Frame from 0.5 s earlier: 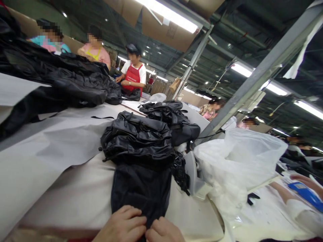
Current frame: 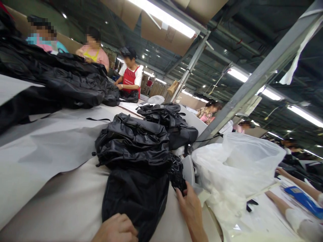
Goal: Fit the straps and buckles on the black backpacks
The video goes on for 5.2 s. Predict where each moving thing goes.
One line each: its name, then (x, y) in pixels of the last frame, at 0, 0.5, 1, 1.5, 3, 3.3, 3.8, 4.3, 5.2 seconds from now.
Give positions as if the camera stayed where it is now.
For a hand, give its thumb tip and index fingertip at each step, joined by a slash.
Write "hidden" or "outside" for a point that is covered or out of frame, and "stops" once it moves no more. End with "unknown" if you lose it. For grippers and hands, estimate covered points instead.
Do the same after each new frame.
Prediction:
small black buckle: hidden (182, 197) (179, 196) (147, 219) (142, 197) (138, 208) (135, 208) (137, 241) outside
right hand: (180, 188)/(184, 182) (185, 199)/(185, 193) (182, 205)/(181, 195) (152, 219)/(144, 208) (149, 197)/(144, 191) (144, 205)/(138, 204) (142, 212)/(136, 213) (146, 231)/outside outside

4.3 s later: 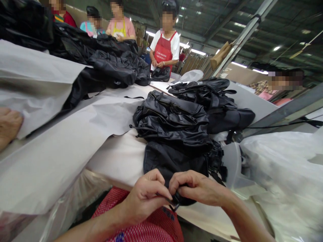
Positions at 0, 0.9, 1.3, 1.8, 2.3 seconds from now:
small black buckle: (175, 199) (178, 206) (175, 207) stops
left hand: (168, 200)/(172, 205) (164, 236)/outside (164, 231)/outside (166, 224)/(177, 233) (174, 208)/(177, 208)
right hand: (182, 195)/(171, 199) (188, 213)/(179, 205) (183, 212)/(177, 205) (182, 211)/(176, 203) (177, 210)/(172, 198)

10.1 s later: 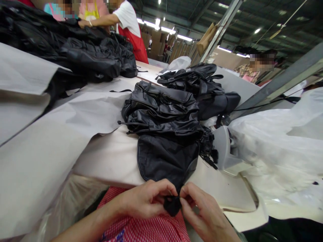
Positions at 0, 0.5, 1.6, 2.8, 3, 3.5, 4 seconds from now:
black backpack with flap: (164, 125) (163, 124) (163, 124) (159, 120) (160, 117) (160, 120) (160, 117)
small black buckle: (172, 204) (174, 194) (172, 190) (197, 145) (181, 131) hidden hidden
left hand: (168, 213)/(176, 202) (171, 202)/(175, 190) (169, 199)/(172, 185) (166, 129)/(172, 128) (165, 128)/(170, 127) (152, 104)/(158, 98) (165, 133)/(172, 134)
right hand: (183, 198)/(182, 205) (182, 189)/(183, 195) (183, 179)/(184, 182) (193, 148)/(184, 148) (183, 124)/(177, 130) (167, 126)/(170, 132) unknown

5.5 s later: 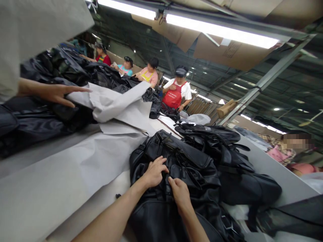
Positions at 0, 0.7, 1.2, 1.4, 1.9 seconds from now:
black backpack with flap: (173, 185) (171, 182) (171, 180) (171, 179) (171, 177)
small black buckle: (169, 179) (167, 168) (168, 176) (168, 177) (166, 175)
left hand: (158, 173)/(168, 174) (162, 175)/(168, 170) (163, 183)/(166, 176) (160, 179)/(166, 178) (159, 176)/(166, 178)
right hand: (170, 176)/(172, 187) (170, 170)/(167, 165) (167, 185)/(166, 171) (168, 185)/(167, 176) (166, 179)/(167, 182)

